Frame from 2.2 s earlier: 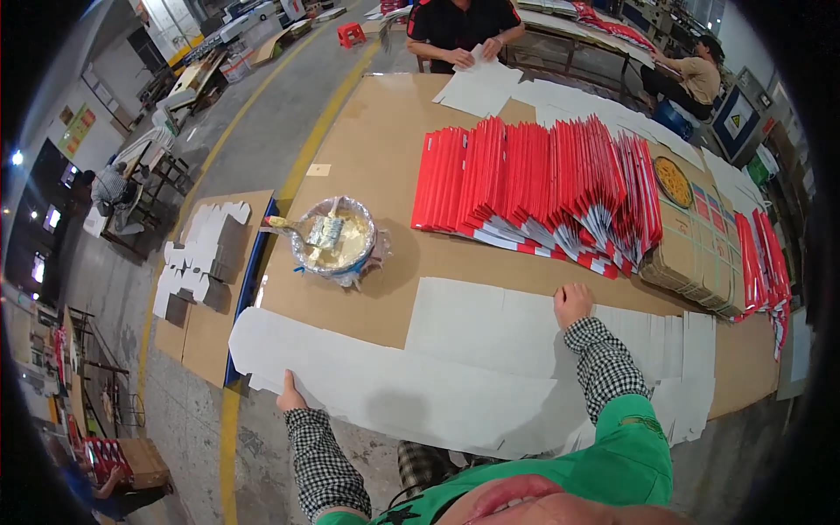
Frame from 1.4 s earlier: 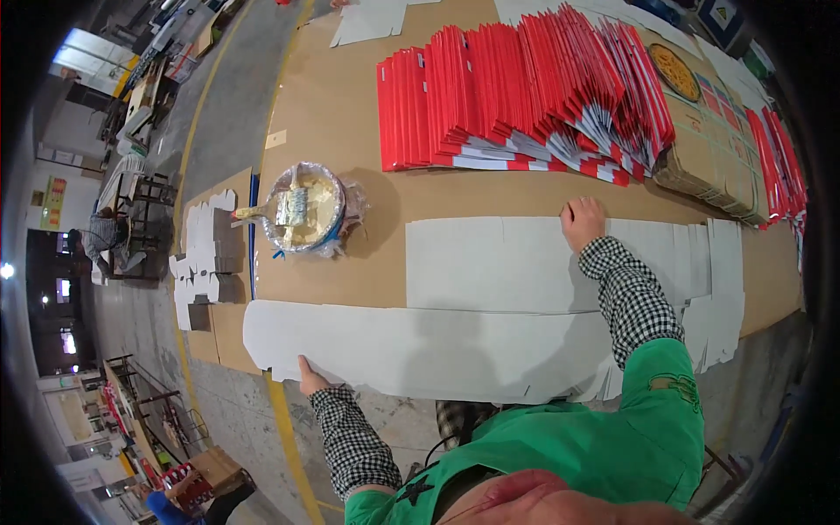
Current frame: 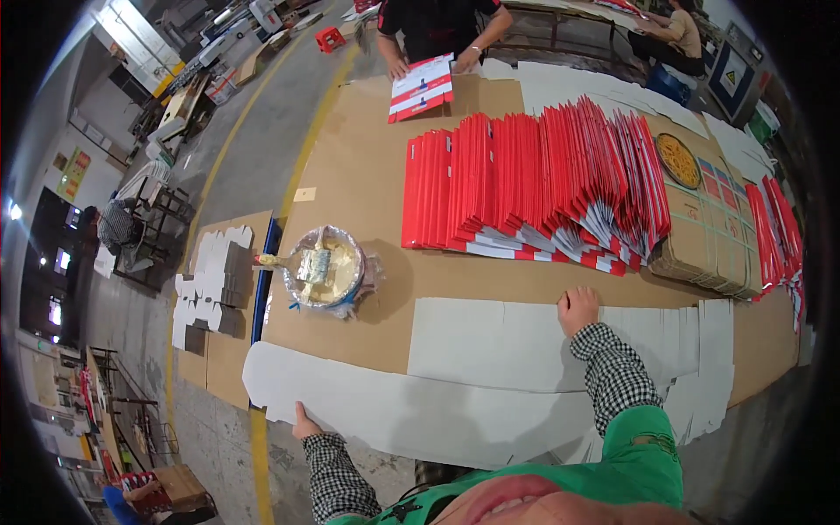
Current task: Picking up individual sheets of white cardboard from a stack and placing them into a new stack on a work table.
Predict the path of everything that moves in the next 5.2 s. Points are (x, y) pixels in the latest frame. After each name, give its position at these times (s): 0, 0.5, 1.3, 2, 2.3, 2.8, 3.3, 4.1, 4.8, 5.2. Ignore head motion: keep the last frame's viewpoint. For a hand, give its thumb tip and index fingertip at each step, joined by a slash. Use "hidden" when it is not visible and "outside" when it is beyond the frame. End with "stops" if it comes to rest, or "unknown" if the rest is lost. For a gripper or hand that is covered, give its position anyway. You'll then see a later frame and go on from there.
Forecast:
fanned stack of white cardboard sheets: (413, 413) (415, 415) (409, 416) (409, 417) (407, 418) (410, 413) (405, 405) (406, 413) (410, 411) (351, 409)
left hand: (298, 403)/(302, 405) (299, 403)/(301, 406) (298, 404)/(301, 409) (297, 403)/(301, 407) (296, 405)/(300, 408) (300, 404)/(303, 407) (306, 402)/(310, 406) (300, 405)/(306, 407) (301, 413)/(309, 411) (311, 419)/(318, 409)
right hand: (566, 298)/(570, 295) (566, 297)/(570, 295) (566, 297)/(570, 296) (566, 298)/(570, 296) (565, 298)/(570, 296) (568, 296)/(571, 294) (550, 289)/(554, 287) (505, 309)/(513, 293) (507, 309)/(515, 295) (363, 351)/(368, 347)

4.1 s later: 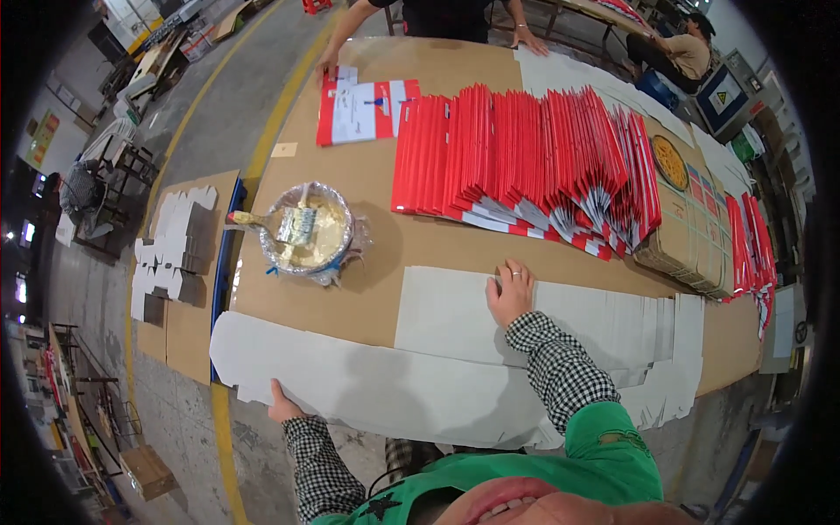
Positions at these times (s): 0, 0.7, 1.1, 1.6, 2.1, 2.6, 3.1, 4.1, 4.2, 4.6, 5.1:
fanned stack of white cardboard sheets: (383, 386) (389, 385) (331, 384) (304, 388) (311, 393) (313, 395) (317, 393) (318, 399) (318, 400) (321, 400) (353, 397)
left hand: (273, 380)/(277, 381) (274, 388)/(281, 385) (287, 395)/(293, 384) (301, 418)/(305, 395) (249, 391)/(268, 374) (250, 391)/(270, 375) (252, 386)/(271, 371) (250, 383)/(265, 373) (249, 383)/(264, 372) (248, 384)/(260, 373) (317, 416)/(321, 411)
right hand: (494, 281)/(502, 265) (495, 281)/(503, 268) (346, 320)/(350, 316) (264, 321)/(275, 318) (279, 334)/(289, 331) (279, 340)/(291, 337) (289, 336)/(307, 336) (294, 339)/(316, 336) (293, 339)/(314, 336) (290, 339)/(311, 340) (350, 348)/(368, 336)

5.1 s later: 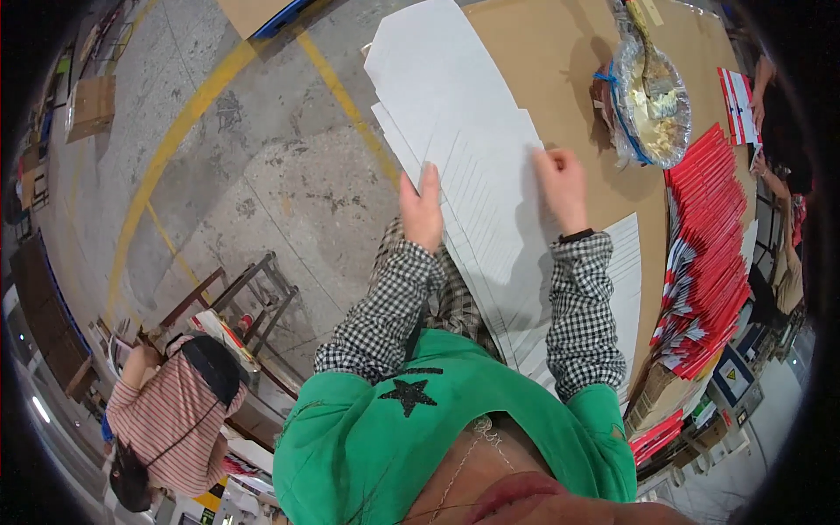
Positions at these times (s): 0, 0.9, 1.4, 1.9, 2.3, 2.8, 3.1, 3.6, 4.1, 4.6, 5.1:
fanned stack of white cardboard sheets: (479, 184) (481, 172) (483, 166) (483, 163) (472, 170) (477, 205) (477, 196) (476, 200) (477, 201) (479, 200) (477, 209)
left hand: (431, 166)/(418, 159) (431, 152)/(427, 152) (428, 147)/(425, 143) (433, 165)/(410, 151) (432, 180)/(415, 167) (404, 164)/(411, 162) (412, 149)/(416, 146) (411, 148)/(424, 145) (410, 150)/(413, 147) (421, 153)/(421, 155) (408, 143)/(416, 145)
right hand: (532, 153)/(543, 158) (531, 151)/(546, 165) (527, 144)/(543, 153) (590, 94)/(570, 83) (553, 65)/(533, 58) (504, 165)/(519, 161) (507, 162)/(518, 161) (508, 155)/(520, 164) (511, 155)/(521, 163) (517, 166)/(527, 171) (506, 157)/(517, 158)

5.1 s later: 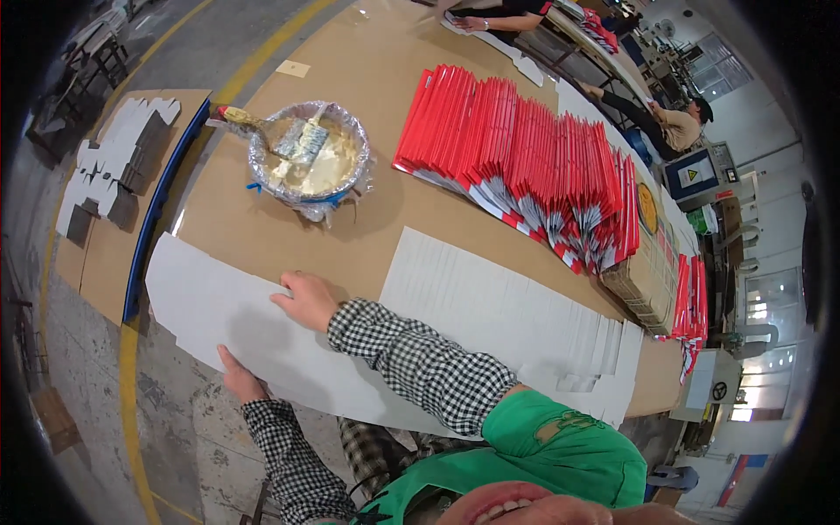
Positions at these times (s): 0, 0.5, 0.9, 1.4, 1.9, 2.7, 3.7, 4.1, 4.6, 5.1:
fanned stack of white cardboard sheets: (299, 348) (300, 335) (297, 328) (296, 324) (300, 327) (299, 329) (295, 327) (298, 327) (308, 331) (305, 335)
left hand: (217, 346)/(234, 340) (236, 331)/(249, 338) (245, 338)/(251, 335) (251, 339)/(259, 330) (251, 341)/(256, 334) (252, 338)/(256, 331) (249, 336)/(252, 333) (255, 338)/(255, 334) (269, 344)/(264, 344) (290, 355)/(277, 359)
right hand: (274, 299)/(287, 290) (289, 281)/(307, 272) (308, 281)/(326, 281) (307, 278)/(325, 279) (311, 279)/(330, 282) (312, 288)/(336, 282) (309, 287)/(333, 283) (319, 288)/(338, 289) (331, 291)/(345, 289) (355, 307)/(373, 307)

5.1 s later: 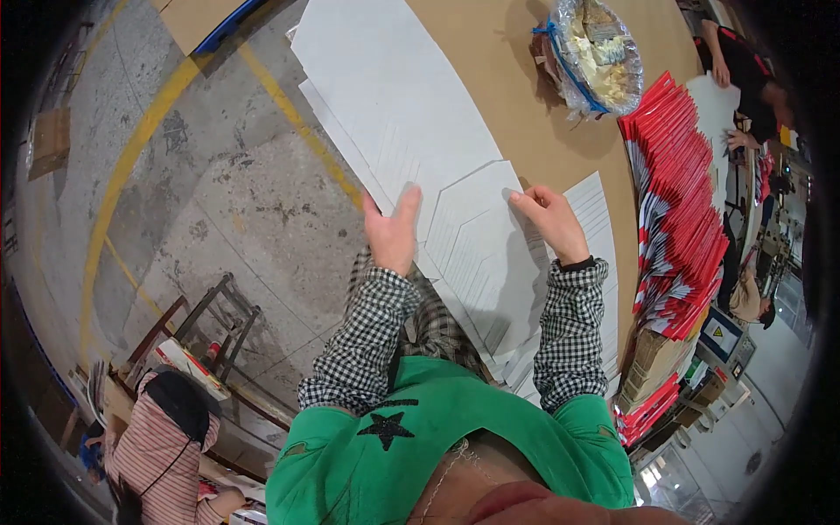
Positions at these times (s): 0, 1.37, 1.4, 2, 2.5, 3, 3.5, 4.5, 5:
fanned stack of white cardboard sheets: (440, 177) (412, 152) (418, 151) (438, 162) (429, 152) (453, 185) (452, 202) (453, 214) (452, 217)
white cardboard sheet: (483, 243) (484, 228) (476, 222) (472, 217) (471, 210) hidden hidden hidden hidden
left hand: (410, 186)/(380, 177) (416, 190)/(401, 180) (416, 189)/(401, 179) (421, 186)/(411, 178) (414, 177)/(399, 169) (414, 180)/(397, 174) (410, 181)/(400, 172) (417, 187)/(386, 174) (414, 197)/(394, 184)
right hand: (514, 194)/(522, 207) (559, 181)/(556, 204) (539, 177)/(544, 200) (510, 176)/(525, 198) (506, 167)/(516, 188) (507, 167)/(519, 188) (504, 182)/(520, 202) (502, 202)/(511, 214) (501, 209)/(519, 223)

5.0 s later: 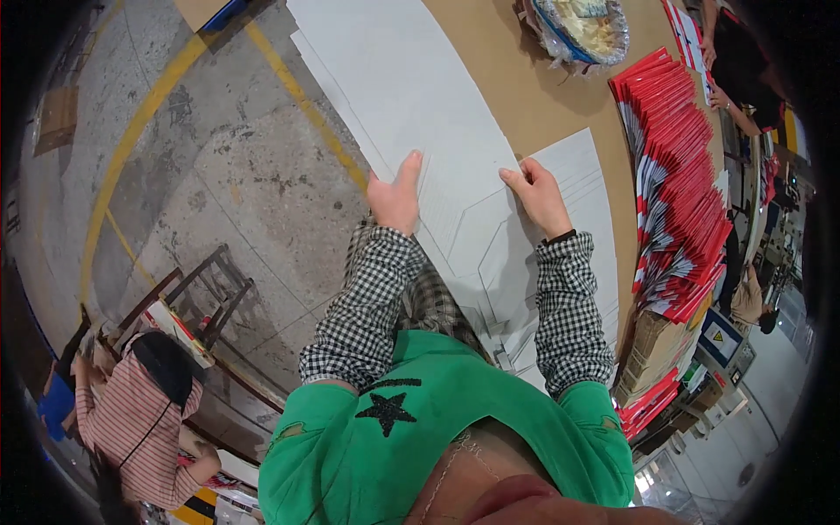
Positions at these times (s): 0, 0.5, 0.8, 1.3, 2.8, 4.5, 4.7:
fanned stack of white cardboard sheets: (454, 177) (452, 180) (447, 177) (455, 185) (456, 194) stops
left hand: (416, 155)/(396, 145) (412, 160)/(396, 152) (403, 155)/(398, 154) (412, 164)/(403, 160) (416, 169)/(406, 163) (424, 167)/(385, 151) (422, 167)/(389, 155)
right hand: (504, 170)/(521, 186) (502, 171)/(522, 184) (498, 166)/(517, 178) (514, 172)/(527, 185) (507, 192)/(520, 204) stops

